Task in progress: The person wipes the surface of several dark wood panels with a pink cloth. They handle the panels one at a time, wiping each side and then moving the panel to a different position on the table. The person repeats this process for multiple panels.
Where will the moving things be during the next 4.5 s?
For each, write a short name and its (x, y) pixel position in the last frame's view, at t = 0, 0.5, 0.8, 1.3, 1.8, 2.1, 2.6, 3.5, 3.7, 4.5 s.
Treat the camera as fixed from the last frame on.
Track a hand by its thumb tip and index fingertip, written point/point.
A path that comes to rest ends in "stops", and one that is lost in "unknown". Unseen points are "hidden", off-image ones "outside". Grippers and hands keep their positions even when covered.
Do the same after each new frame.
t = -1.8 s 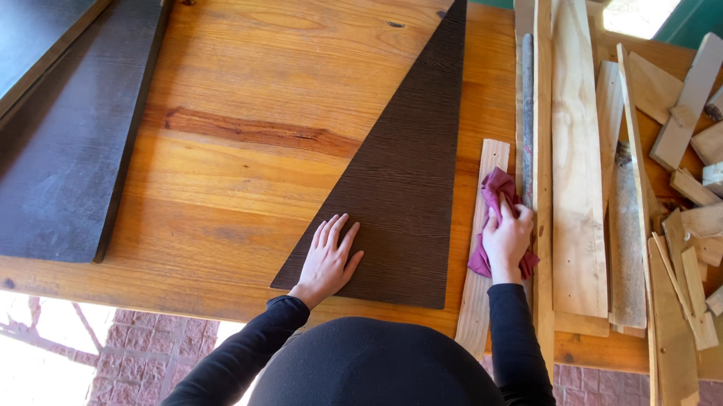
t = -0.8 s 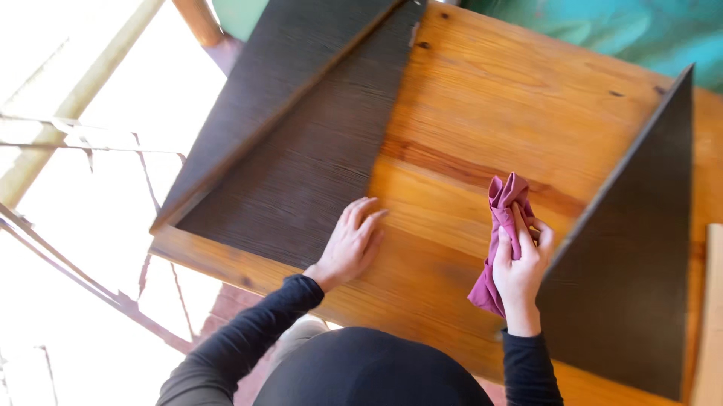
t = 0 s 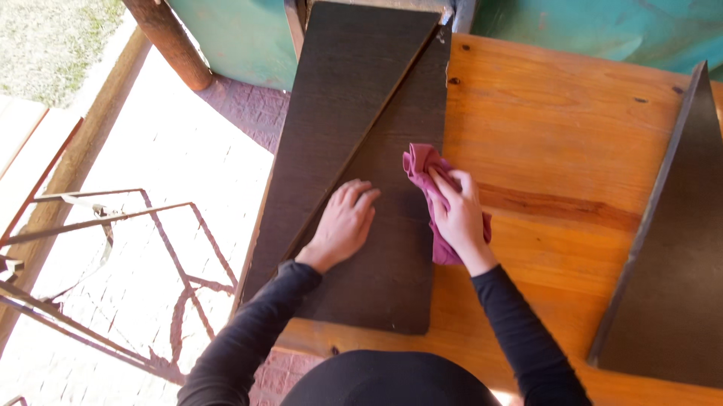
pink cloth: (441, 203) (402, 68) (400, 57) (398, 51) (403, 37) (351, 60) (334, 43) (374, 51) (364, 68) (326, 108)
left hand: (373, 213)/(379, 196) (371, 100)/(370, 82) (372, 99)/(368, 82) (374, 94)/(370, 74) (352, 101)/(347, 81) (353, 104)/(348, 84) (354, 104)/(350, 84) (343, 147)/(340, 126) (339, 150)/(336, 129) (339, 153)/(335, 137)
right hand: (428, 187)/(430, 164) (389, 61)/(387, 43) (384, 54)/(383, 40) (386, 42)/(390, 31) (387, 32)/(385, 22) (340, 56)/(332, 44) (322, 37)/(314, 28) (353, 52)/(348, 40) (349, 66)/(343, 55) (314, 109)/(303, 97)

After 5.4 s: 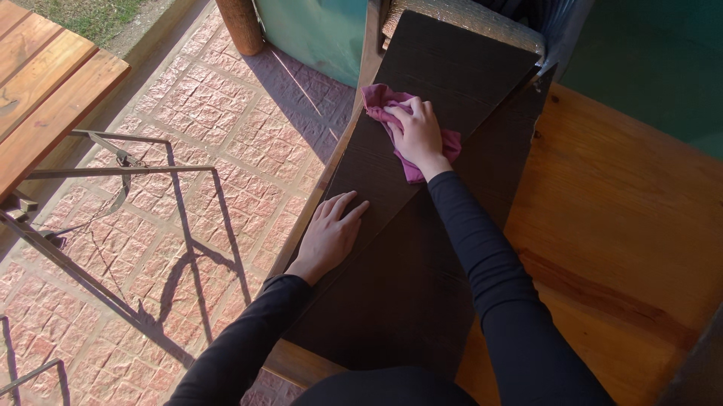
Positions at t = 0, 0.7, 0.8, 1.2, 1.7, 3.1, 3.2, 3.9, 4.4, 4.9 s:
pink cloth: (409, 130) (392, 175) (375, 195) (374, 199) (367, 223) (512, 364) (569, 386) outside outside outside
left hand: (358, 223)/(367, 206) (317, 279)/(334, 255) (311, 283)/(331, 260) (299, 297)/(317, 284) (293, 318)/(313, 304) (425, 372)/(421, 338) (479, 392)/(476, 355) outside/(587, 392) outside/(586, 391) outside
right hand: (384, 129)/(381, 114) (374, 165)/(372, 152) (360, 188)/(356, 175) (358, 190)/(355, 176) (342, 216)/(337, 201) (500, 349)/(504, 330) (555, 370)/(562, 353) (592, 400)/(603, 384) outside outside

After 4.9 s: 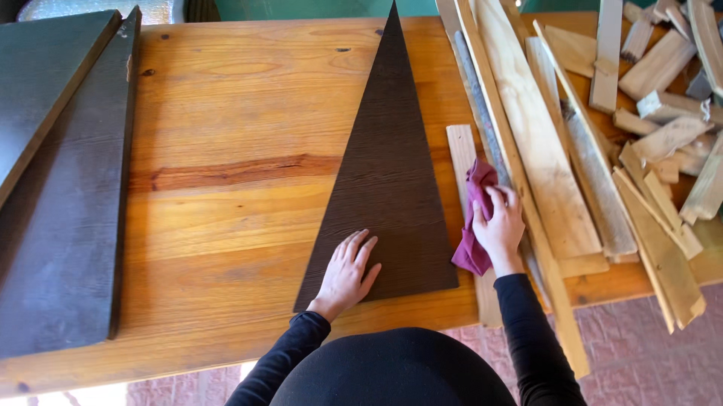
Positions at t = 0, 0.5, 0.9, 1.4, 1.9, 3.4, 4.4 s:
pink cloth: (478, 217) (474, 216) (477, 217) (490, 207) stops
dark wedge-shaped wood panel: (34, 96) (34, 96) (34, 96) (34, 96) (34, 96) (46, 135) (52, 135)
left hand: (377, 263)/(371, 238) (391, 256)/(386, 233) (391, 256)/(386, 236) (338, 254)/(327, 235) (223, 287)/(216, 266) outside outside
right hand: (472, 203)/(482, 186) (467, 206)/(471, 190) (471, 203)/(475, 191) (378, 223)/(379, 199) (269, 255)/(275, 228) (87, 121)/(120, 120) (93, 121)/(115, 125)

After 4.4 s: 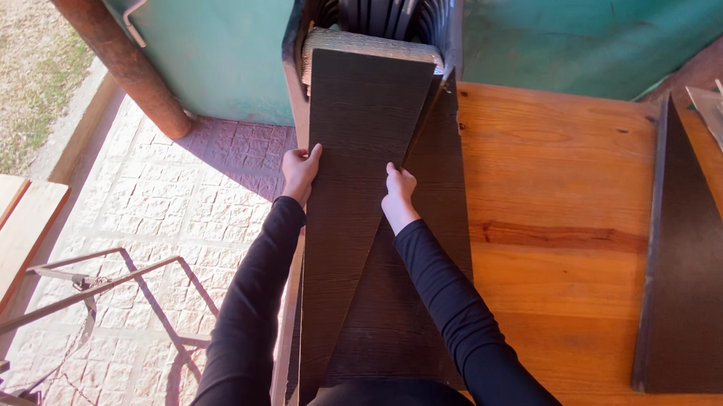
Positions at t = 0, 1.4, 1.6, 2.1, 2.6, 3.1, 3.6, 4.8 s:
dark wedge-shaped wood panel: (354, 169) (560, 189) (568, 181) (589, 181) (587, 182) (602, 181) (612, 187) (641, 192)
left hand: (322, 146)/(309, 153) (541, 155)/(523, 161) (550, 148)/(532, 155) (567, 161)/(551, 167) (564, 165)/(548, 168) (568, 168)/(554, 169) (578, 176)/(570, 174) (696, 339)/(694, 310)
right hand: (390, 162)/(397, 166) (602, 175)/(597, 177) (609, 169)/(604, 173) (618, 180)/(622, 187) (615, 185)/(621, 190) (630, 192)/(636, 188) (632, 207)/(637, 194) (692, 340)/(691, 314)

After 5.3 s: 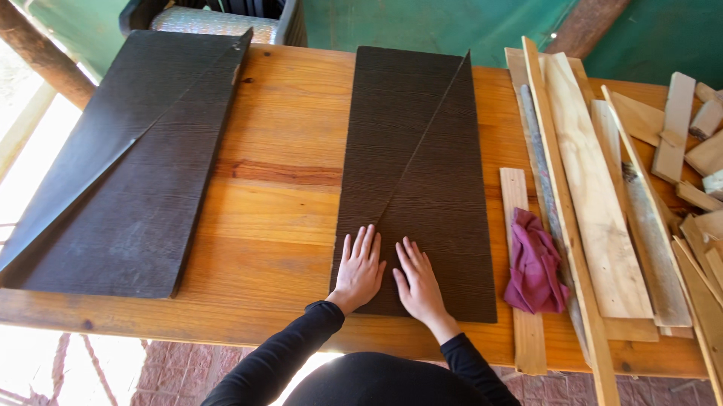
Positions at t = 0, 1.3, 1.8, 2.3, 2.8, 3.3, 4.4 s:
pink cloth: (534, 265) (447, 259) (387, 270) (389, 265) (224, 181) (211, 111) (240, 82)
left hand: (385, 264)/(381, 237) (416, 269)/(410, 243) (366, 281)/(365, 254) (356, 271)/(353, 245) (192, 196)/(188, 173) (186, 129)/(182, 111) (215, 105)/(211, 86)
right hand: (398, 271)/(396, 246) (440, 250)/(442, 235) (368, 258)/(369, 238) (378, 253)/(375, 234) (210, 166)/(212, 149) (192, 101)/(193, 87) (226, 74)/(225, 62)

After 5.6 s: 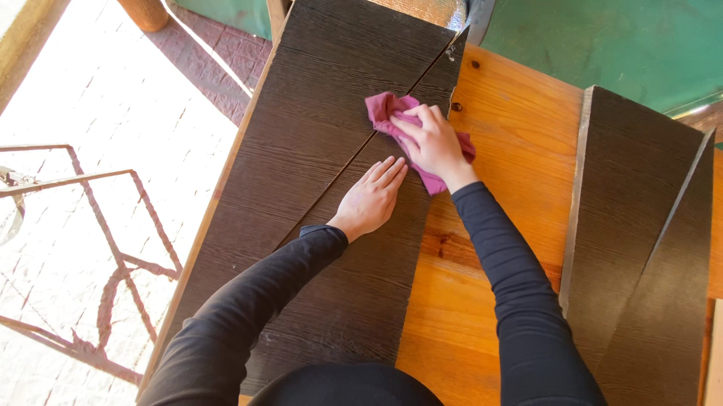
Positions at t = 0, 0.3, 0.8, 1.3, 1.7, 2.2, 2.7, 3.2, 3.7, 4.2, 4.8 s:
pink cloth: (416, 138) (423, 127) (424, 130) (417, 147) (392, 188) (389, 193) (385, 190) (379, 196) (369, 221) (359, 259) (350, 314)
left hand: (394, 193)/(403, 171) (388, 206)/(401, 184) (380, 219)/(398, 196) (376, 229)/(395, 209) (372, 245)/(393, 230) (368, 255)/(389, 237) (350, 289)/(371, 270) (340, 314)/(354, 291) (320, 343)/(330, 317) (298, 365)/(309, 341) (273, 383)/(293, 361)
right hand: (403, 133)/(393, 116) (412, 121)/(405, 102) (407, 126)/(402, 107) (396, 146)/(389, 131) (380, 186)/(368, 174) (373, 188)/(365, 173) (370, 183)/(361, 166) (359, 196)/(348, 179) (348, 221)/(339, 205) (339, 261)/(327, 246) (328, 314)/(315, 295)

